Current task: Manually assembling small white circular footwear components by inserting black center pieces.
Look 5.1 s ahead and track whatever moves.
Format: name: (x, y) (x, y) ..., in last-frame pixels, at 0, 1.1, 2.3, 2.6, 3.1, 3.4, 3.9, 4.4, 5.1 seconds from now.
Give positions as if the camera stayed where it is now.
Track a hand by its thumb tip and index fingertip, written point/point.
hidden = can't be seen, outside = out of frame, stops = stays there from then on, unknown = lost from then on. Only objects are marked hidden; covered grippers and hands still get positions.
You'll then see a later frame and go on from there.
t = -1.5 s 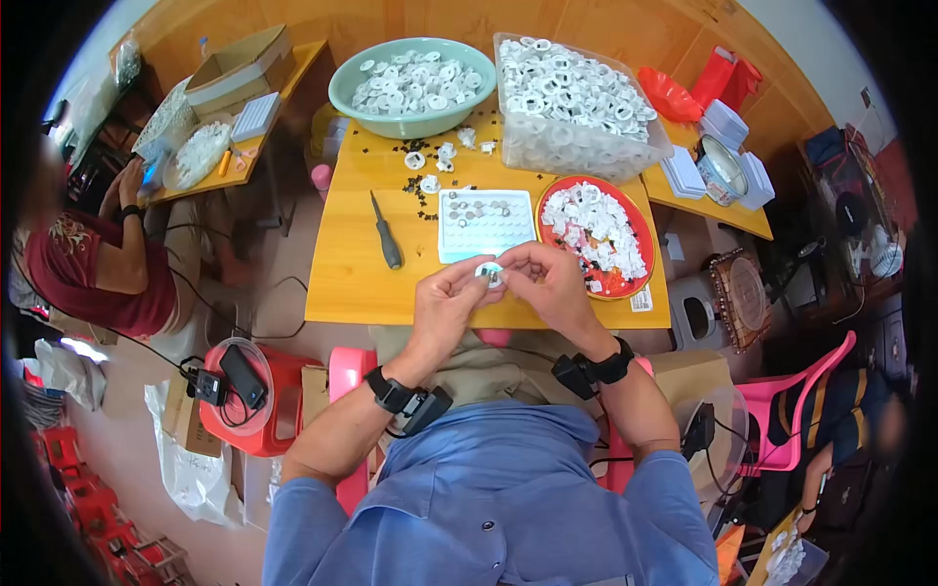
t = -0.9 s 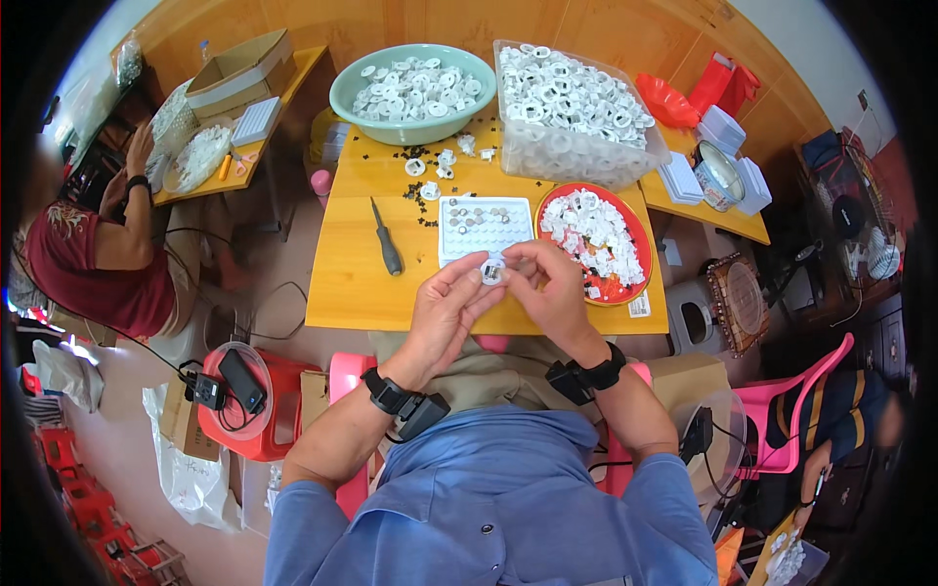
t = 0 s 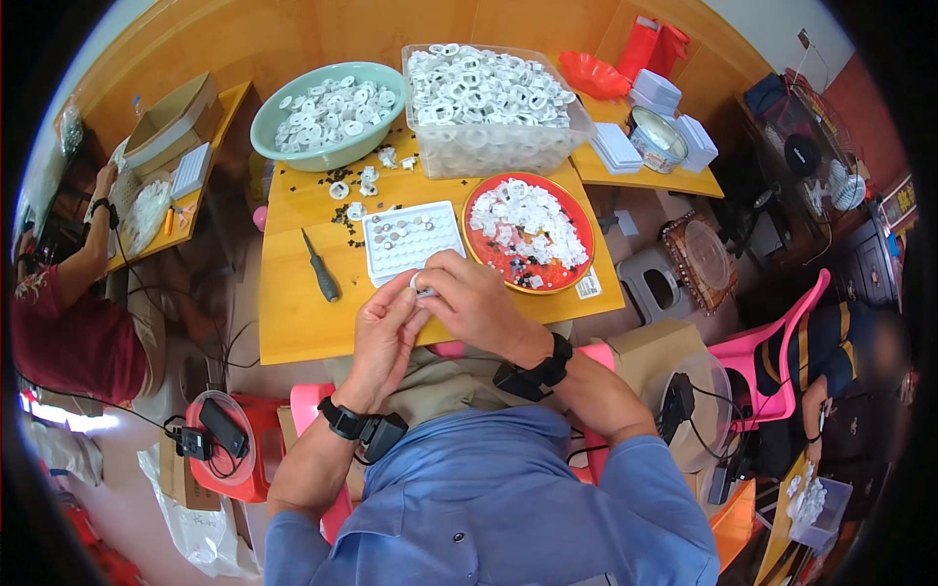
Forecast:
small white plastic cover: hidden hidden (448, 271) (443, 291) (437, 295) (437, 293) (435, 293) hidden hidden
right hand: (427, 301)/(427, 284) (510, 235)/(513, 232) (464, 262)/(459, 257) (452, 283)/(447, 278) (449, 289)/(443, 285) (450, 287)/(443, 281) (448, 288)/(442, 282) (445, 293)/(439, 284) (434, 295)/(436, 290)

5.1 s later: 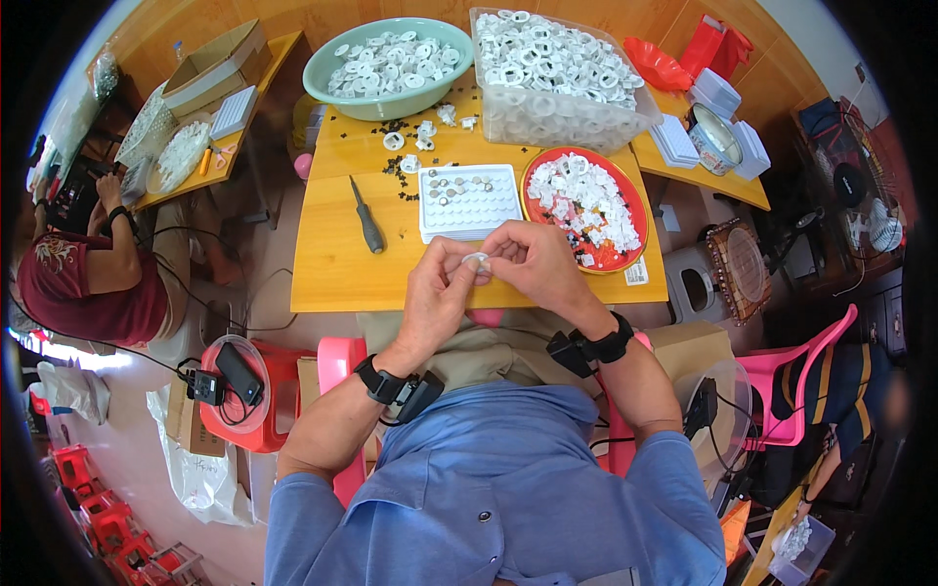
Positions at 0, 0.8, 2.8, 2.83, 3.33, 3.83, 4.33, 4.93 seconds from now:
white round plastic housing: (476, 264) (475, 263) (467, 239) (469, 239) (475, 247) (483, 254) hidden hidden
white round plastic housing: (410, 163) (410, 163) (410, 163) (410, 163) (410, 163) (410, 163) (410, 163) (430, 166)
left hand: (474, 261)/(474, 253) (472, 259)/(471, 255) (457, 240)/(457, 219) (459, 243)/(459, 222) (467, 251)/(469, 234) (461, 247)/(474, 230) (443, 233)/(471, 239) (423, 220)/(435, 211)
right hand: (486, 259)/(488, 254) (482, 259)/(483, 253) (480, 256)/(483, 240) (481, 258)/(485, 243) (486, 265)/(491, 252) (491, 240)/(486, 227) (424, 145)/(416, 137) (440, 174)/(429, 160)

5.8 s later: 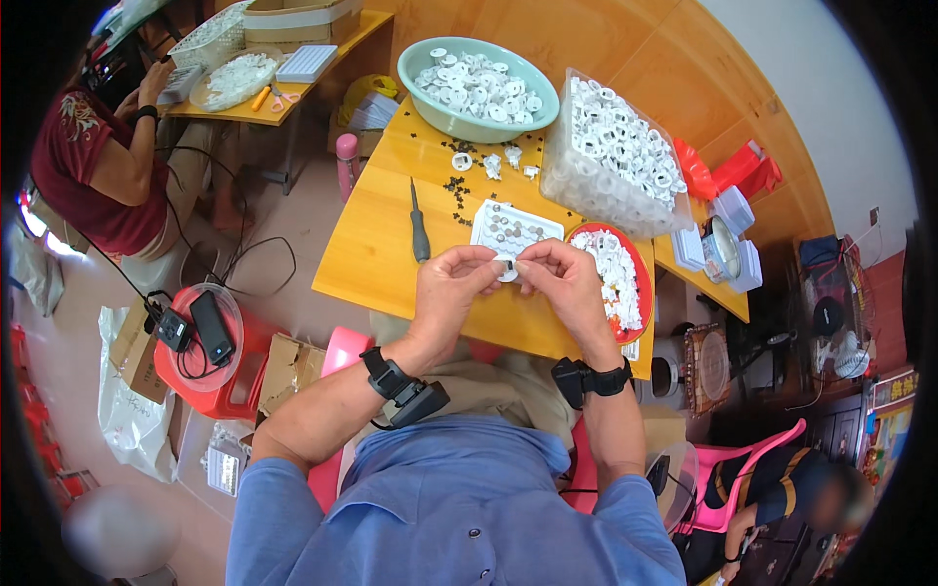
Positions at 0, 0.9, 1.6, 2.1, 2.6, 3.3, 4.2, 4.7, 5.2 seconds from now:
white round plastic housing: (506, 268) (526, 303) (514, 291) (518, 292) (514, 278) (515, 282) (515, 286) (510, 285) (510, 280)
left hand: (498, 266)/(495, 258) (512, 281)/(522, 285) (502, 282)/(517, 277) (505, 285)/(523, 278) (500, 275)/(517, 263) (501, 277)/(518, 268) (503, 282)/(515, 268) (495, 278)/(509, 269) (494, 274)/(510, 263)
right hand: (522, 266)/(517, 263) (533, 289)/(527, 286) (571, 264)/(565, 259) (542, 243)/(546, 238) (538, 285)/(543, 278) (543, 284)/(542, 278) (530, 290)/(533, 288) (529, 237)/(524, 231) (530, 250)/(529, 249)

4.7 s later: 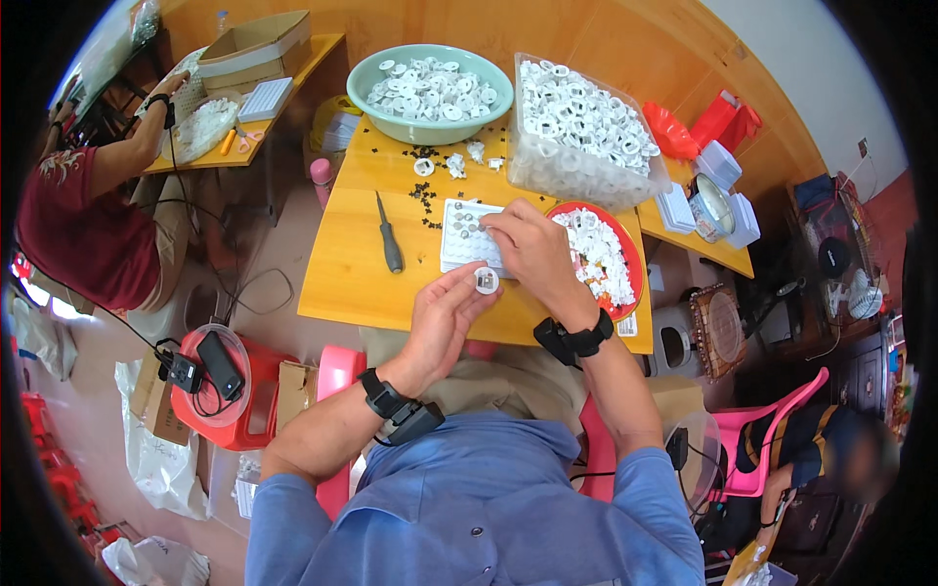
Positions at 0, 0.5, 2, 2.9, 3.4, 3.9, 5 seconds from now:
white round plastic housing: (487, 280) (485, 275) (493, 282) (491, 301) (495, 296) stops
small white plastic cover: hidden hidden hidden hidden (565, 251) (515, 281) hidden
left hand: (470, 276)/(484, 264) (468, 271)/(484, 258) (481, 279)/(495, 264) (494, 300)/(499, 292) (481, 289)/(498, 282) (483, 285)/(502, 276) (490, 292)/(495, 278)
right hand: (498, 229)/(492, 224) (500, 242)/(499, 241) (506, 280)/(508, 276) (590, 263)/(588, 257) (577, 253)/(575, 249) (531, 273)/(526, 269) (507, 295)/(503, 287)

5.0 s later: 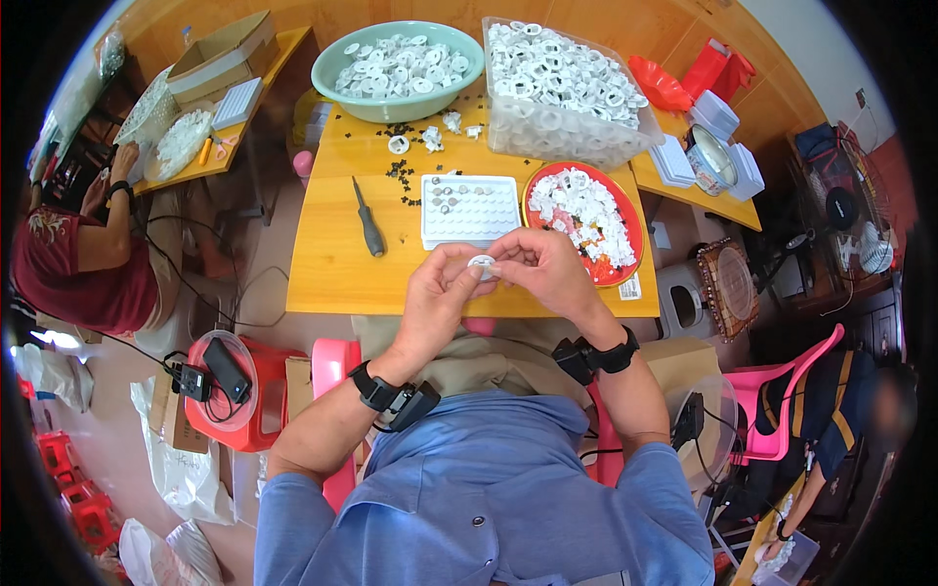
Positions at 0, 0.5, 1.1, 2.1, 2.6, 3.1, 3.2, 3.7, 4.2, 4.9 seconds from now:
white round plastic housing: (482, 267) (483, 271) (484, 263) (482, 254) (477, 247) (485, 256) (484, 254) (496, 262) hidden hidden
white round plastic housing: (399, 144) (399, 144) (399, 144) (399, 144) (399, 144) (399, 144) (399, 144) (399, 144) (399, 144) (425, 154)
left hand: (477, 267)/(481, 251) (478, 269)/(480, 260) (479, 269)/(486, 247) (466, 260)/(472, 246) (466, 257)/(469, 234) (469, 263)/(473, 240) (468, 261)/(472, 238) (469, 253)/(483, 239) (475, 258)/(488, 255) (471, 250)/(479, 240)
right hand: (495, 267)/(491, 260) (493, 267)/(492, 261) (497, 261)/(494, 253) (500, 258)/(500, 249) (488, 268)/(494, 257) (492, 273)/(494, 267) (493, 271)/(494, 266) (502, 243)/(498, 239) (417, 134)/(410, 131) (446, 149)/(449, 149)

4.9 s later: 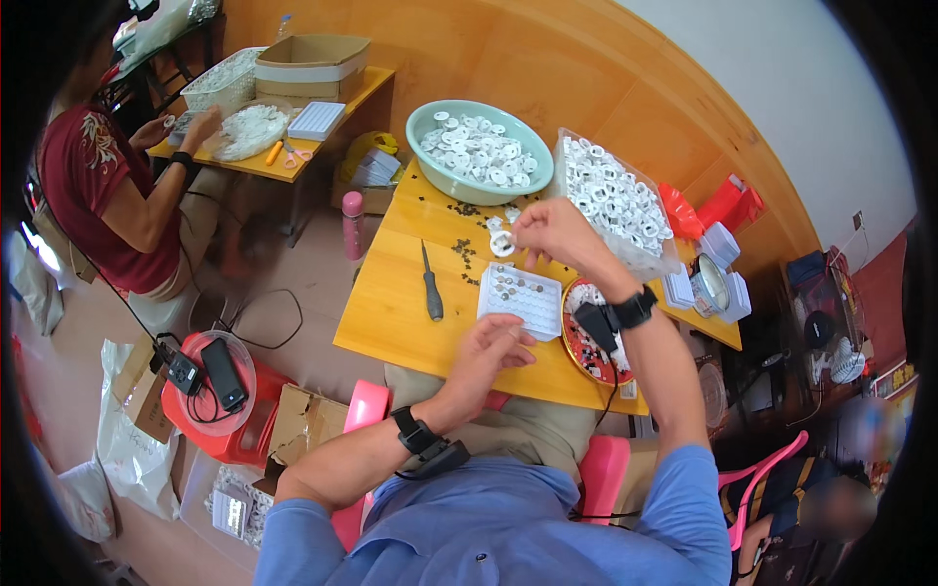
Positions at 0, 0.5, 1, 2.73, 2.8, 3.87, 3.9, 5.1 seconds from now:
white round plastic housing: (503, 243) (522, 318) (523, 340) (522, 336) (522, 335) (525, 332) (525, 332) (521, 342)
left hand: (517, 333)/(523, 326) (505, 321)/(512, 298) (506, 329)/(521, 321) (508, 331)/(521, 321) (506, 330)/(519, 321) (509, 327)/(523, 317) (509, 326)/(522, 317) (513, 339)/(522, 331)
right hand: (517, 243)/(517, 243) (533, 325)/(523, 335) (552, 284)/(547, 279) (536, 336)/(534, 335) (537, 330)/(535, 329) (538, 331)/(540, 328) (537, 332)/(539, 328) (523, 340)/(524, 336)

